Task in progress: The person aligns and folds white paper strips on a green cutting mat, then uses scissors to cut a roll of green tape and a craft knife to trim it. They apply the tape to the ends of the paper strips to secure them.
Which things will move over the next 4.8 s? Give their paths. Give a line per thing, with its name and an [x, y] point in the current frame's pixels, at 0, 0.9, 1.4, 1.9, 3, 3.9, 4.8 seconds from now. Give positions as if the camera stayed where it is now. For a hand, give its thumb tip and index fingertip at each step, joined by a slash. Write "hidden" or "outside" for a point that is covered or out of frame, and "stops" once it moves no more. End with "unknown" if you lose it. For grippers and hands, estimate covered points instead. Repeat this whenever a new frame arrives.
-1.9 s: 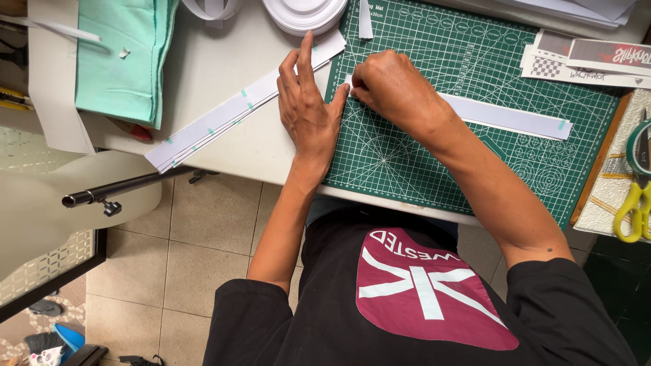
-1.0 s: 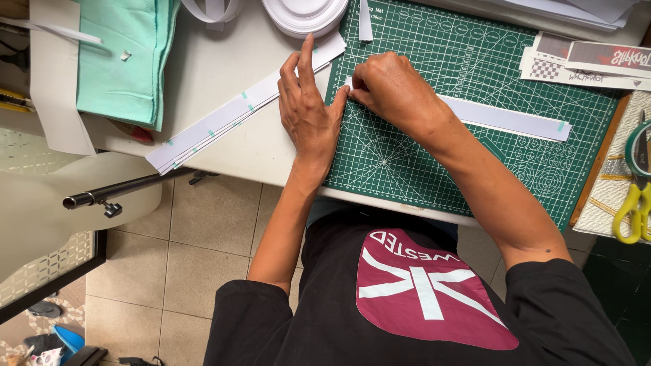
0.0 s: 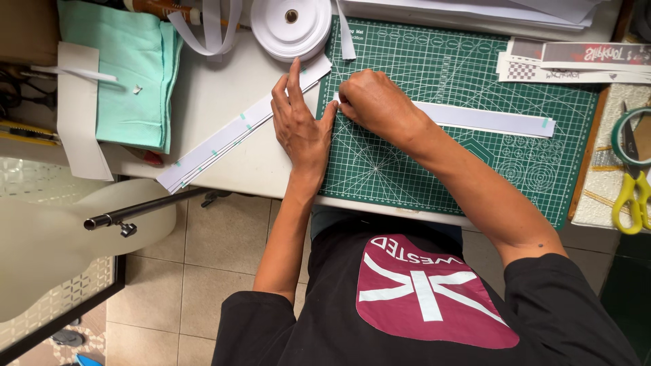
small piece of green tape: hidden hidden hidden hidden hidden [429, 149] [445, 138]
left hand: [338, 105]/[295, 60] [337, 104]/[294, 60] [338, 106]/[294, 59] [338, 104]/[293, 58] [395, 177]/[387, 120] [417, 185]/[421, 146] [424, 129]/[434, 115]
right hand: [343, 103]/[348, 103] [347, 111]/[344, 103] [353, 121]/[343, 105] [354, 124]/[343, 105] [425, 163]/[433, 146] [433, 156]/[445, 144] [462, 156]/[463, 144]

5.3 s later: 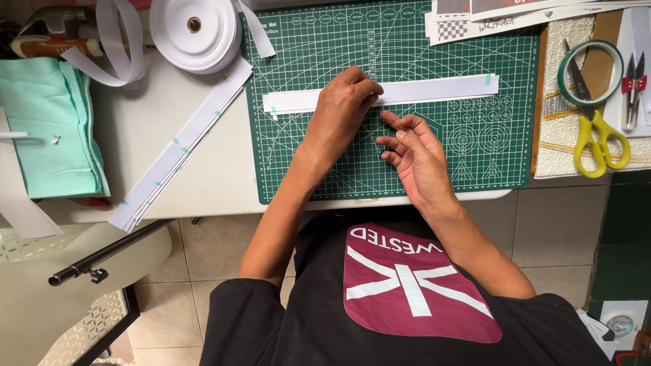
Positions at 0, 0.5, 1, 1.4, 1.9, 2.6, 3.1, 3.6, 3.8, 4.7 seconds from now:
right hand: [401, 131]/[402, 122] [401, 131]/[401, 123] [401, 129]/[399, 121] [400, 130]/[399, 122] [400, 129]/[398, 122] [402, 129]/[399, 122] [410, 130]/[401, 116] [391, 132]/[385, 106] stops

